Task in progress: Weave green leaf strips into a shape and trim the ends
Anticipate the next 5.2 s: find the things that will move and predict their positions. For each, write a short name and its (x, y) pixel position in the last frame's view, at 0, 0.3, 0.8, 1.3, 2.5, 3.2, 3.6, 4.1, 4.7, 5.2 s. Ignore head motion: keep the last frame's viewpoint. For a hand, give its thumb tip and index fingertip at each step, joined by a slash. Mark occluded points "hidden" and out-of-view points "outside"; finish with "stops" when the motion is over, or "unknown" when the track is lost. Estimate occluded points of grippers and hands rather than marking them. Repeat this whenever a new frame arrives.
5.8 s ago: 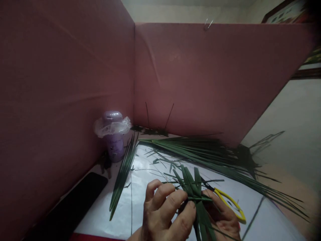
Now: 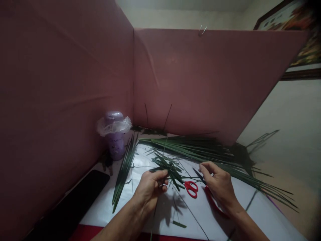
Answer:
woven green leaf figure: (170, 169) (159, 158) (154, 156) (167, 167) (173, 175) (173, 173) (173, 173) (184, 181) (187, 185) (187, 184)
left hand: (169, 170)/(167, 173) (160, 163)/(157, 164) (155, 161)/(151, 162) (165, 170)/(162, 170) (175, 180)/(172, 176) (176, 181)/(173, 177) (178, 180)/(175, 176) (178, 189)/(188, 186) (179, 196)/(193, 193) (181, 196)/(192, 193)
right hand: (200, 165)/(200, 168) (189, 178)/(185, 181) (171, 180)/(167, 179) (188, 171)/(188, 171) (182, 183)/(182, 185) (182, 185)/(180, 187) (181, 184)/(179, 185) (181, 191)/(183, 185) (187, 201)/(187, 191) (188, 196)/(186, 200)

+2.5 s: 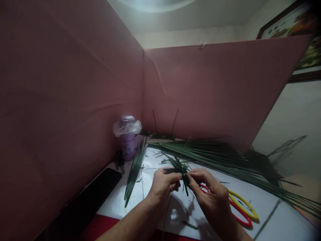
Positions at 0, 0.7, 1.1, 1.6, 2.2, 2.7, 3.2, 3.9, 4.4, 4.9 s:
woven green leaf figure: (182, 171) (181, 169) (181, 169) (192, 174) (194, 176) (194, 176) (194, 176) (187, 170) (196, 165) (191, 169)
left hand: (183, 176)/(180, 173) (185, 177)/(182, 173) (186, 176)/(183, 172) (186, 181)/(195, 176) (187, 187)/(200, 182) (188, 187)/(199, 182) (190, 188)/(197, 182) (188, 177)/(188, 176) (200, 171)/(200, 169) (197, 175)/(198, 173)
right hand: (190, 179)/(191, 180) (190, 181)/(188, 182) (189, 180)/(188, 180) (188, 182)/(191, 178) (195, 189)/(194, 181) (195, 188)/(194, 192) (196, 188)/(194, 183) (193, 181)/(192, 181) (205, 173)/(203, 172) (200, 171)/(199, 174)

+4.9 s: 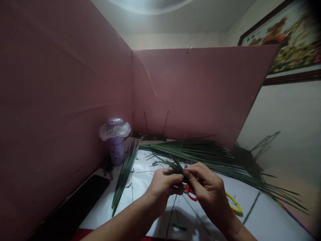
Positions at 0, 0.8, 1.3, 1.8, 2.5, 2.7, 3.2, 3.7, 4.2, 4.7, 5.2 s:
woven green leaf figure: (179, 171) (175, 174) stops
left hand: (185, 177)/(186, 175) (181, 182)/(182, 178) (181, 181)/(181, 177) (179, 180)/(179, 175) stops
right hand: (187, 173)/(186, 176) (186, 179)/(184, 180) (185, 178)/(181, 178) (186, 178)/(180, 175) (185, 178)/(181, 183) (187, 178)/(183, 178) (181, 179)/(178, 177) (185, 177)/(182, 177) stops

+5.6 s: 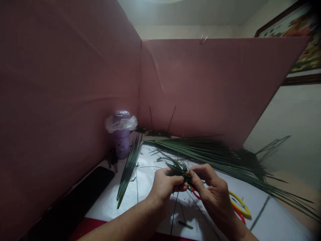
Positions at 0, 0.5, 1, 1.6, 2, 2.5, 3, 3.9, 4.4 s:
woven green leaf figure: (182, 171) (182, 171) (182, 171) (181, 169) (178, 164) (175, 161) (175, 163) stops
left hand: (188, 179)/(186, 174) (188, 179)/(186, 174) (187, 178)/(186, 173) (183, 175)/(180, 171) (179, 170)/(175, 166) (177, 166)/(170, 163) (178, 168)/(174, 165) (179, 169)/(176, 168) (180, 171)/(176, 168)
right hand: (191, 173)/(192, 174) (192, 177)/(190, 176) (192, 175)/(191, 175) (201, 171)/(199, 172) (184, 203)/(171, 200) (172, 211)/(163, 210) (187, 176)/(187, 192) (183, 179)/(184, 199) (184, 178)/(184, 195)

